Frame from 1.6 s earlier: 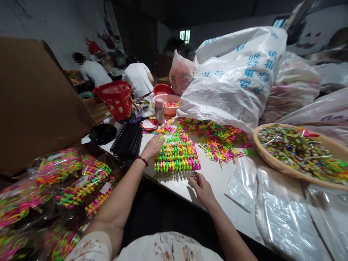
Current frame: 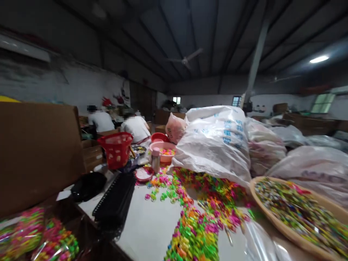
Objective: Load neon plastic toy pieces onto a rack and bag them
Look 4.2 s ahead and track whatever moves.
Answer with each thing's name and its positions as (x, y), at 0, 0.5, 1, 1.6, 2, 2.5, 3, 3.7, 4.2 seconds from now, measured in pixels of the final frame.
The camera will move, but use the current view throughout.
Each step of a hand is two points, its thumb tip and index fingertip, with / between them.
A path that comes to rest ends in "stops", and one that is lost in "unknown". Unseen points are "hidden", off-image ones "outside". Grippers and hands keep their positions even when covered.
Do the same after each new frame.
clear plastic bag: (261, 245) (261, 245) (261, 245) outside outside outside outside outside outside

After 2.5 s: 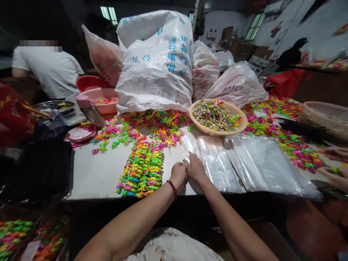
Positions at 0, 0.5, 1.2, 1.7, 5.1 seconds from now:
clear plastic bag: (190, 151) (195, 153) (204, 156) (196, 157) hidden
left hand: (188, 160)/(189, 166) (196, 167)/(197, 166) (197, 166)/(194, 162) (189, 146)/(188, 149) unknown
right hand: (186, 161)/(189, 153) (203, 157)/(203, 159) (221, 158)/(218, 161) (194, 161)/(192, 161) unknown

